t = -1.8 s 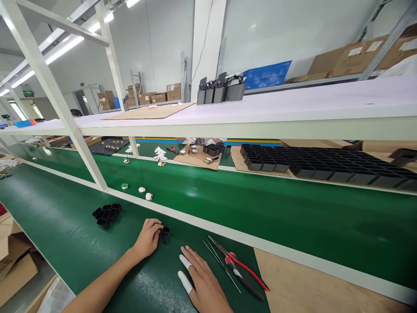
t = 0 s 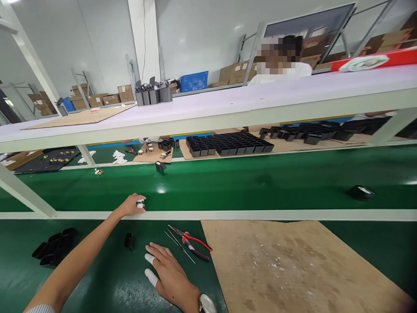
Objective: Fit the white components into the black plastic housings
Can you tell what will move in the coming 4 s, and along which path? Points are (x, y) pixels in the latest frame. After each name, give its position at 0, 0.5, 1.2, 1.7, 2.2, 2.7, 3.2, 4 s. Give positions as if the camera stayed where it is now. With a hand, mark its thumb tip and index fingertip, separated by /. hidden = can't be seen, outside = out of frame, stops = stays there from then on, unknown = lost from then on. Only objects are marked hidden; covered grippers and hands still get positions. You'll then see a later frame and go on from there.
black plastic housing: (129, 241) (129, 241) (129, 241) (129, 241) (129, 241) (126, 243) (131, 250) (135, 255)
white component: (140, 204) (144, 209) (133, 217) (105, 248) (109, 243) (131, 274) (133, 275) (145, 261)
white component: (81, 209) (81, 209) (137, 218) (119, 233) stops
white component: hidden hidden hidden hidden (100, 246) (104, 245) (109, 245) (109, 245)
left hand: (144, 210)/(145, 199) (148, 217)/(149, 211) (138, 222)/(138, 219) (108, 250)/(115, 235) (99, 247)/(105, 236) (123, 254)/(126, 243) (133, 252)/(137, 236) (137, 262)/(137, 235)
right hand: (149, 271)/(143, 257) (147, 271)/(144, 255) (146, 271)/(143, 256) (149, 269)/(142, 257) (148, 269)/(142, 259) (143, 286)/(134, 260) (148, 279)/(133, 263) (153, 263)/(145, 252)

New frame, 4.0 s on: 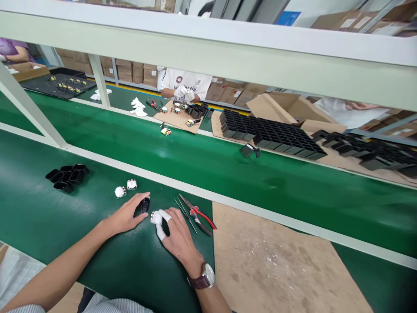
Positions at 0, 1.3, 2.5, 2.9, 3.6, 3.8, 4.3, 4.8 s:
black plastic housing: (143, 207) (149, 214) (148, 218) stops
thin metal pick tool: (181, 208) (181, 208) (181, 208) (181, 208) (181, 208) (176, 209) (165, 224) (164, 224)
left hand: (146, 214)/(150, 193) (150, 219)/(157, 199) (151, 224)/(158, 202) (152, 226)/(157, 200) (151, 226)/(156, 202) stops
right hand: (163, 221)/(157, 210) (163, 222)/(160, 209) (159, 223)/(157, 209) (158, 226)/(150, 216) (168, 220)/(167, 204) (176, 224)/(173, 209) (173, 235)/(164, 231) (171, 231)/(162, 229)

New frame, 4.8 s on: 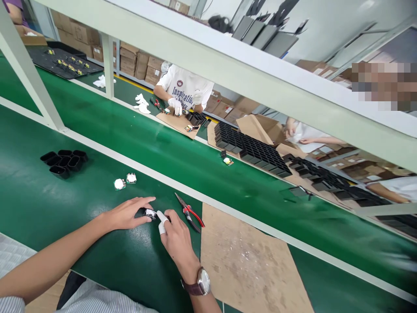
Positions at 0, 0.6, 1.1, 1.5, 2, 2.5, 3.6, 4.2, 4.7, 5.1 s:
black plastic housing: (145, 214) (146, 215) (149, 217) (150, 216) (150, 217) (150, 218) (150, 213) (167, 213) (179, 204) (195, 210)
white component: (150, 213) (151, 213) (154, 216) (154, 215) (154, 216) (153, 217) (161, 212) (179, 209) hidden hidden
thin metal pick tool: (160, 218) (162, 218) (159, 224) (160, 223) (160, 222) (160, 222) hidden hidden (164, 206) (172, 208)
left hand: (150, 218)/(157, 198) (150, 227)/(158, 205) (152, 229)/(159, 207) (152, 228)/(159, 207) (151, 229)/(159, 207) (150, 227)/(160, 206) (147, 218)/(151, 208) (150, 220)/(157, 220) (149, 197)/(147, 199) (150, 195)/(147, 194)
right hand: (169, 224)/(160, 222) (174, 231)/(165, 230) (174, 237)/(165, 237) (173, 236)/(165, 237) (172, 234)/(164, 235) (171, 231)/(163, 233) (152, 221)/(149, 211) (168, 214)/(164, 205) (172, 215)/(167, 204) (165, 217)/(159, 209)

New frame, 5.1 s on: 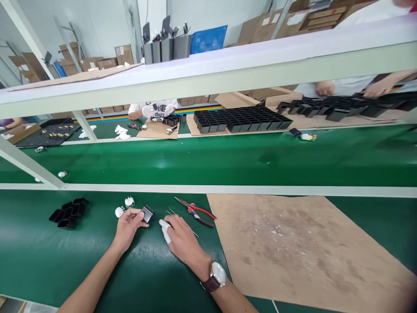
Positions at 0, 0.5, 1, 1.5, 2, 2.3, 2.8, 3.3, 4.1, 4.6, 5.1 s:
black plastic housing: (147, 214) (120, 180) (200, 176) stops
white component: (129, 202) (129, 202) (129, 202) (129, 202) (129, 202) (131, 205) (154, 220) stops
white component: (63, 174) (63, 174) (63, 174) (63, 174) (63, 174) (63, 174) (63, 174) (63, 174) (134, 166) (147, 185) (137, 206)
white component: (38, 179) (38, 179) (38, 179) (38, 179) (38, 179) (38, 179) (38, 179) (81, 177) (116, 185) (138, 189) (128, 214)
left hand: (143, 214)/(143, 214) (126, 176)/(125, 177) (91, 198)/(87, 199) (139, 234)/(139, 232) (118, 214)/(119, 214) (119, 214)/(121, 214) (125, 204)/(126, 199) (96, 173)/(91, 176) (132, 171)/(132, 165) (144, 189)/(146, 180) (146, 241)/(149, 213)
right hand: (169, 229)/(160, 224) (160, 239)/(153, 231) (160, 238)/(151, 232) (161, 237)/(152, 230) (142, 210)/(136, 203) (131, 208)/(127, 204) (158, 226)/(148, 213) (160, 224)/(149, 214) (157, 225)/(149, 215) (157, 222)/(152, 212) (159, 228)/(153, 218)

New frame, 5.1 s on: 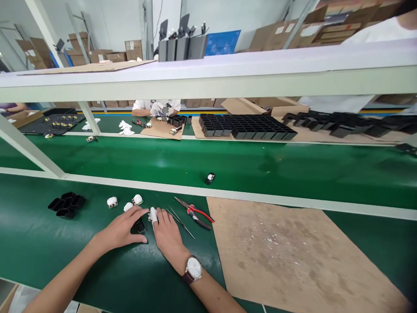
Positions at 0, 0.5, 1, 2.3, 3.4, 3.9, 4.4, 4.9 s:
white component: (152, 216) (151, 219) (154, 213) (139, 220) (132, 224) (126, 226) (125, 225) (119, 224)
thin metal pick tool: (174, 217) (174, 217) (174, 217) (174, 217) (174, 217) (174, 217) (174, 217) (165, 225)
left hand: (144, 236)/(149, 209) (147, 230)/(145, 203) (148, 241)/(148, 209) (150, 232)/(152, 218) (149, 233)/(153, 216) (148, 234)/(151, 210) (149, 235)/(151, 211) (148, 233)/(150, 216)
right hand: (157, 225)/(151, 215) (159, 222)/(157, 208) (165, 222)/(163, 209) (156, 234)/(153, 214) (152, 236)/(147, 224) (153, 233)/(142, 225) (157, 231)/(152, 217) (175, 231)/(165, 222)

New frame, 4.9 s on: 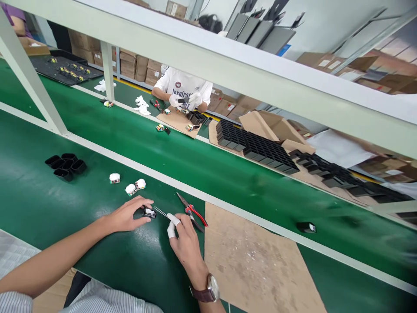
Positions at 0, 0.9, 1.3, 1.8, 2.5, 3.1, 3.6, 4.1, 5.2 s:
black plastic housing: (146, 213) (172, 215) (184, 160) (186, 164) stops
black plastic housing: hidden hidden hidden hidden (131, 207) (142, 208) (143, 208) (146, 209) (147, 211)
white component: (150, 212) (196, 216) (192, 188) (187, 161) stops
white component: (140, 183) (140, 183) (140, 183) (140, 183) (151, 199) (157, 203) (161, 206) (160, 210) (154, 214)
thin metal pick tool: (162, 214) (167, 208) (175, 205) stops
left hand: (148, 218)/(154, 203) (152, 215)/(154, 212) (144, 152)/(144, 153) (94, 159)/(88, 155) (138, 212)/(137, 209) (146, 218)/(152, 198) (145, 214)/(151, 195) (148, 219)/(154, 201) (148, 217)/(157, 203)
right hand: (175, 223)/(168, 213) (172, 215)/(168, 204) (177, 214)/(171, 206) (170, 217)/(163, 208) (160, 209)/(151, 196) (168, 217)/(157, 200) (166, 211)/(167, 198) (166, 218)/(166, 204) (159, 220)/(160, 204)

